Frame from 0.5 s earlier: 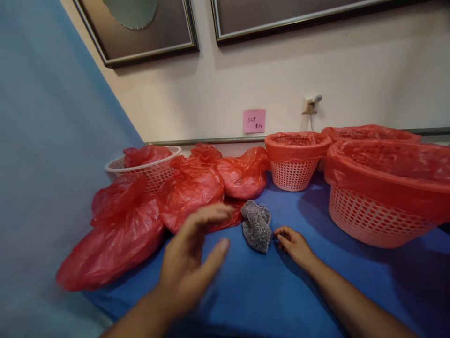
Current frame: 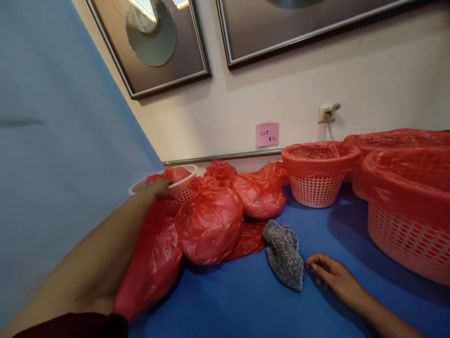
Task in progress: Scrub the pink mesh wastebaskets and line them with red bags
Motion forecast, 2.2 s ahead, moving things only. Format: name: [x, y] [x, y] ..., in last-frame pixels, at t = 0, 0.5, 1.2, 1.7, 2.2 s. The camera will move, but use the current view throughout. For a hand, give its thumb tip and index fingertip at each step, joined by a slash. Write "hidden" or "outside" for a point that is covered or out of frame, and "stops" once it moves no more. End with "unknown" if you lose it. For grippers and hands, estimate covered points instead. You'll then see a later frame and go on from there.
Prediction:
pale pink mesh wastebasket: [177, 179] [163, 180] [160, 133] [343, 209] [430, 278]
filled red plastic bag: [169, 177] [161, 169] [147, 120] [345, 178] [380, 254]
right hand: [309, 265]/[306, 268] [308, 265]/[307, 268] [310, 270]/[308, 271] [365, 242]/[355, 233] outside

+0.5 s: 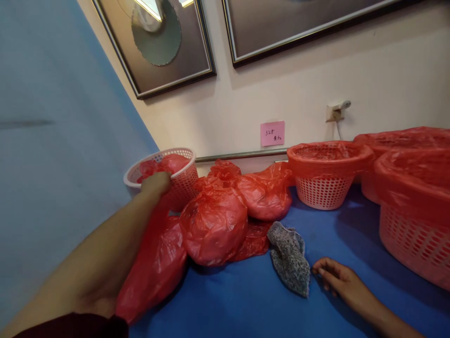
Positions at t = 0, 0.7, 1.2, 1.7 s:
pale pink mesh wastebasket: [167, 180] [164, 133] [373, 223] hidden
filled red plastic bag: [165, 169] [151, 120] [366, 187] [401, 269]
left hand: [174, 182]/[171, 185] [166, 151]/[162, 154] [295, 242]/[299, 252] outside/[340, 337]
right hand: [315, 270]/[313, 273] [317, 276]/[314, 275] [378, 250]/[366, 239] outside

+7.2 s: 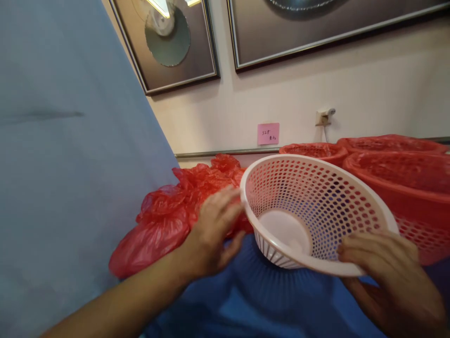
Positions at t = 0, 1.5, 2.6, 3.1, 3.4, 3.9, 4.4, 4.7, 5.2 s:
pale pink mesh wastebasket: [309, 214] [301, 224] [298, 220] [281, 217] [280, 215] [281, 215] [281, 216] [283, 217] [297, 215]
gray scrubbing cloth: hidden [384, 267] [362, 227] [342, 229] [351, 223] [368, 212] [335, 209] [335, 214] [332, 224]
left hand: [239, 228]/[248, 202] [279, 273]/[282, 265] [288, 260]/[287, 249] [286, 265]/[289, 252] [286, 263]/[287, 251] [284, 264]/[287, 252] [288, 264]/[289, 253] [291, 269]/[293, 258] [315, 239]/[299, 219]
right hand: [343, 259]/[340, 258] [380, 270]/[395, 252] [372, 239]/[384, 219] [350, 233]/[349, 218] unknown

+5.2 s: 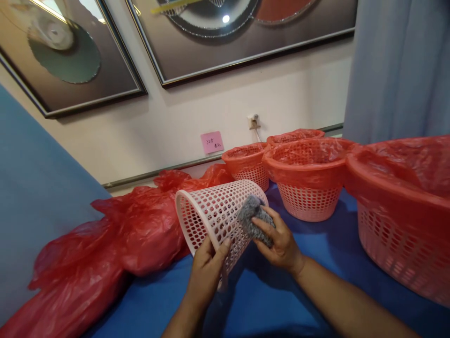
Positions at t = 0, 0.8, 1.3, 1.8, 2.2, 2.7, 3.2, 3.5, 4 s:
pale pink mesh wastebasket: [219, 221] [228, 220] [227, 217] [226, 221] [228, 223] [233, 219] [233, 216] [238, 214] [228, 219]
gray scrubbing cloth: [255, 219] [240, 247] [245, 247] [256, 221] [275, 221] [245, 254] [252, 243] [241, 261] [271, 223]
left hand: [230, 239]/[226, 224] [237, 279]/[242, 272] [239, 257]/[239, 241] [240, 273]/[241, 257] [240, 273]/[244, 255] [243, 278]/[248, 260] [244, 273]/[251, 262] [248, 272]/[250, 264] [236, 267]/[241, 253]
right hand: [259, 236]/[255, 216] [249, 269]/[242, 247] [253, 269]/[243, 250] [259, 245]/[256, 224] [274, 215]/[275, 203] [254, 276]/[244, 256] [260, 262]/[253, 244] [252, 290]/[239, 277] [268, 226]/[269, 209]

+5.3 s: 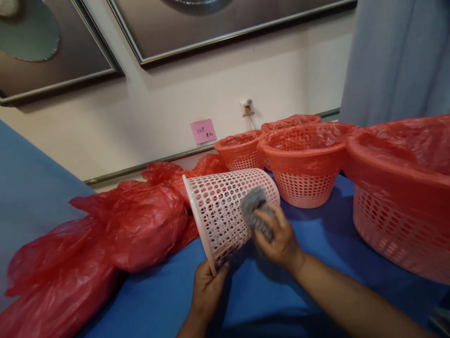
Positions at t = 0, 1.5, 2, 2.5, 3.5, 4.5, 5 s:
pale pink mesh wastebasket: [229, 211] [230, 208] [225, 207] [221, 209] [220, 206] [219, 205] [219, 197]
gray scrubbing cloth: [257, 211] [233, 259] [255, 214] [244, 205] [242, 215] [258, 204] [231, 234]
left hand: [231, 259]/[234, 248] [237, 267]/[235, 249] [231, 257]/[236, 248] [234, 256]/[236, 236] [223, 249]/[233, 231] [232, 251]/[237, 237] [214, 242]/[217, 222]
right hand: [260, 232]/[256, 213] [246, 283]/[230, 269] [254, 234]/[251, 216] [246, 226]/[240, 209] [247, 232]/[243, 214] [257, 213]/[257, 197] [237, 258]/[225, 241]

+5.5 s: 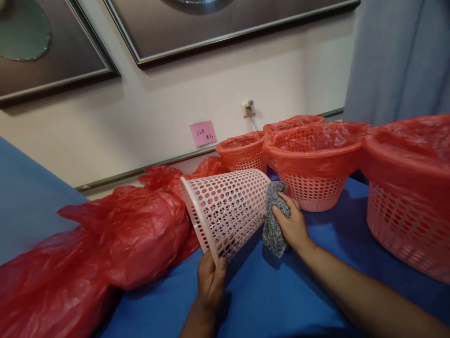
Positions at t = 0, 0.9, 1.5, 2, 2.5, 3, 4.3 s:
pale pink mesh wastebasket: [225, 211] [229, 206] [230, 202] [230, 201] [229, 206] [227, 207] [231, 200]
gray scrubbing cloth: [275, 218] [239, 242] [246, 234] [238, 242] [280, 208] [267, 214] [244, 241]
left hand: [223, 255]/[231, 240] [234, 263]/[240, 243] [242, 261]/[249, 248] [227, 253]/[230, 234] [234, 256]/[234, 238] [239, 253]/[243, 238] [243, 256]/[244, 240]
right hand: [276, 206]/[278, 192] [250, 265]/[238, 245] [253, 254]/[244, 234] [248, 269]/[232, 250] [278, 208]/[281, 186] [270, 219]/[263, 199] [257, 260]/[242, 238]

